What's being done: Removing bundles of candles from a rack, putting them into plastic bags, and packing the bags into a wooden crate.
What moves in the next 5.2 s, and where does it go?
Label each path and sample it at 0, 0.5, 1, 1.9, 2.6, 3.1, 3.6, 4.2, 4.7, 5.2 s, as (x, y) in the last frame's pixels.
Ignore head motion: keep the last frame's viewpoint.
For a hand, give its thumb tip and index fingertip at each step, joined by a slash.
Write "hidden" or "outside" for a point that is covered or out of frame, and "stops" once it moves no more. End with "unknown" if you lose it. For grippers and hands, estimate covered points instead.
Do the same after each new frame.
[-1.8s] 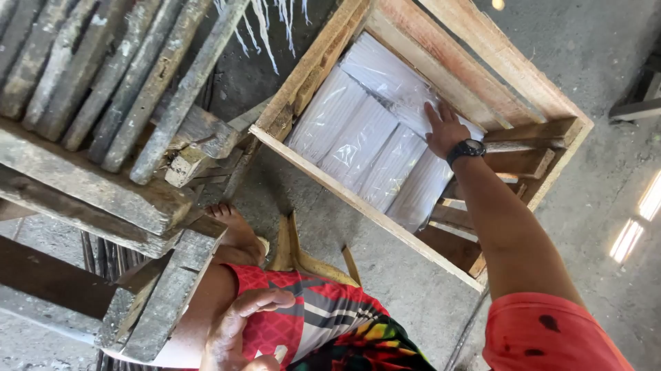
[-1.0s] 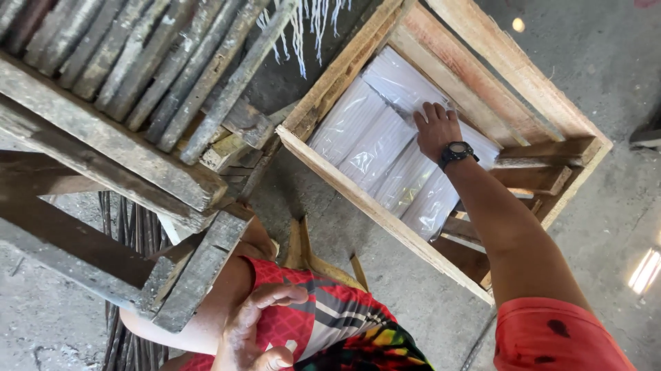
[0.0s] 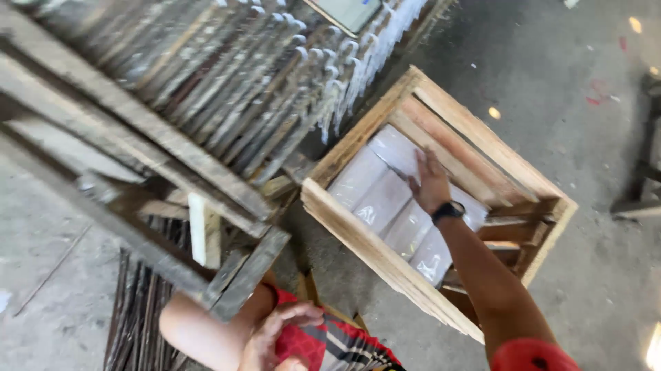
left hand: (309, 359)/(307, 306) outside outside outside outside outside outside outside outside outside
right hand: (410, 176)/(418, 151) (414, 290)/(436, 248) outside outside outside outside outside outside outside outside

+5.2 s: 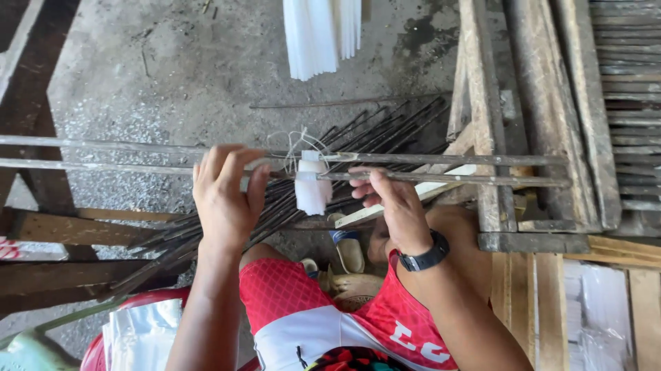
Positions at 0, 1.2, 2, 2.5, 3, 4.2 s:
pair of long thin rods: (284, 165) (280, 187) stops
clear plastic bag: hidden hidden (140, 361) outside outside (329, 242)
left hand: (267, 162)/(262, 153) (181, 285)/(177, 286) outside outside outside (262, 217)/(262, 218)
right hand: (374, 170)/(355, 171) (358, 205)/(354, 190) (364, 229)/(362, 208) (362, 233)/(362, 211) (361, 237)/(361, 215) (405, 260)/(401, 253)

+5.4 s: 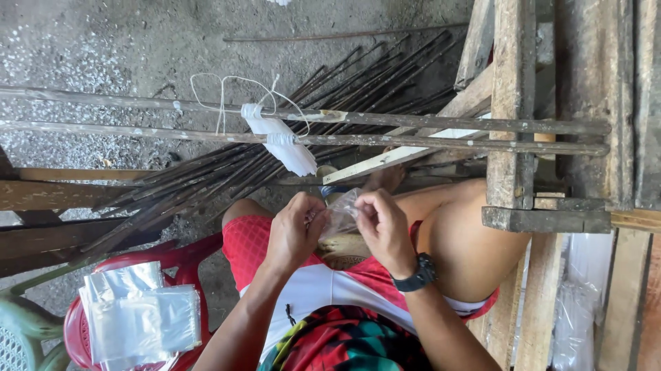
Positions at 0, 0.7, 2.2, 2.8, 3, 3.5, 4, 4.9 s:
bundle of white candles: (281, 142) (281, 142) (301, 163) (289, 154) (291, 157) (282, 159) stops
clear plastic bag: (339, 211) (342, 201) (355, 205) (336, 202) (342, 199) (318, 196) (306, 209) (295, 198)
left hand: (327, 214)/(320, 211) (303, 159)/(267, 143) (325, 149)/(322, 149) (310, 137)/(304, 145) (318, 145)/(314, 150) (293, 175)/(302, 173) (283, 199)/(281, 195) (281, 205)/(283, 196)
right hand: (358, 212)/(357, 205) (353, 180)/(354, 175) (353, 178)/(352, 173) (345, 180)/(342, 173) (343, 169)/(338, 170) (325, 167)/(320, 170) (322, 183)/(321, 172) (307, 220)/(312, 205)

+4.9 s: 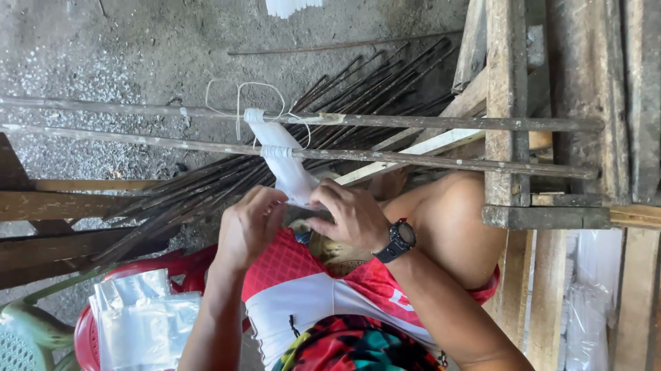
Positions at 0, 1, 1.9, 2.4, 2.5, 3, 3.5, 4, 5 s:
bundle of white candles: (283, 165) (260, 178) (285, 192) (286, 195) (286, 199) (294, 190) (277, 158) (281, 169) (279, 172)
clear plastic bag: (297, 201) (315, 177) (315, 179) (322, 189) (320, 187) (330, 185) (332, 192) (333, 198) (318, 193)
left hand: (284, 207)/(285, 199) (253, 157)/(252, 145) (294, 174)/(295, 178) (303, 203)/(304, 190) (303, 194)/(301, 192) (307, 178)/(306, 189) (265, 131)/(265, 134) (265, 137)/(261, 142) (276, 147)/(258, 144)
right hand: (308, 221)/(314, 207) (327, 200)/(329, 201) (325, 204)/(323, 203) (334, 201)/(329, 198) (335, 203)/(331, 203) (338, 215)/(330, 211) (338, 217)/(333, 215) (327, 231)/(319, 223) (337, 202)/(337, 186)

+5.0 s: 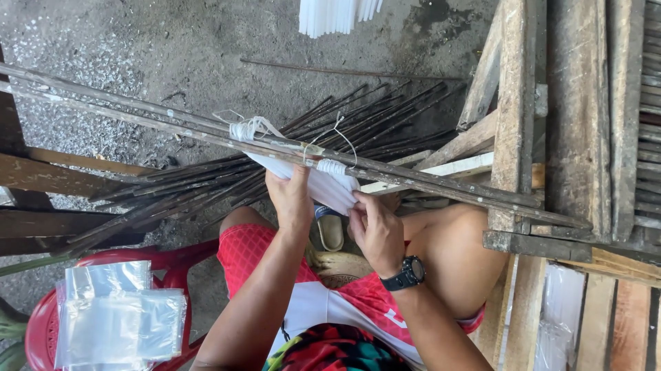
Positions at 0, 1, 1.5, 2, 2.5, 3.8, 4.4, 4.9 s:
pair of long thin rods: (289, 153) (289, 153) (289, 153) (289, 153) (289, 153) (289, 153) (289, 153) (267, 143)
bundle of white candles: (305, 173) (314, 175) (317, 180) (311, 183) (318, 188) (315, 188) (325, 195) (355, 187)
clear plastic bag: (339, 198) (331, 194) (324, 196) (315, 192) (321, 197) (318, 195) (326, 202) (358, 193)
left hand: (311, 148)/(292, 143) (321, 167)/(298, 151) (322, 186)/(313, 173) (279, 127)/(244, 88) (302, 102)/(328, 90) (347, 119)/(377, 110) (296, 163)/(337, 117) (126, 112)/(127, 97)
right hand: (352, 210)/(354, 195) (343, 207)/(340, 207) (341, 196)/(332, 194) (334, 201)/(330, 199) (340, 206)/(327, 188) (340, 195)/(333, 176) (352, 189)/(379, 134) (394, 191)/(425, 143)

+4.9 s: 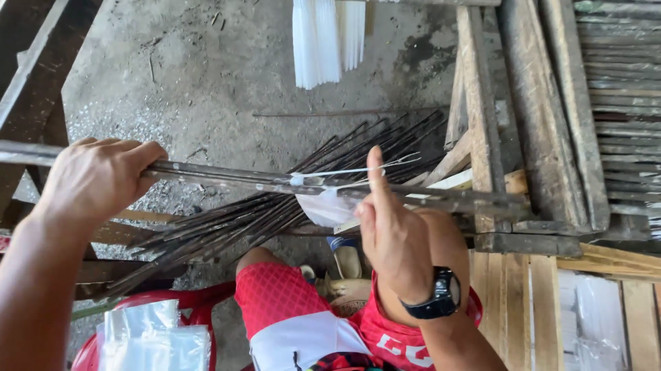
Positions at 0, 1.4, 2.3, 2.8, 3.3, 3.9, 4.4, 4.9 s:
pair of long thin rods: (263, 180) hidden (346, 198) (327, 202) (220, 165) hidden hidden hidden
bundle of white candles: (325, 204) (444, 181) (462, 184) (490, 185) (476, 179) (467, 155) (480, 341) (447, 351)
clear plastic bag: (328, 209) (450, 179) (467, 184) (498, 184) (484, 173) (484, 145) (491, 333) (457, 345)
right hand: (360, 204)/(376, 162) (513, 179)/(570, 143) (535, 185)/(594, 148) (605, 191)/outside (568, 171)/(644, 137) outside/(617, 73) outside (459, 355)/(453, 306)

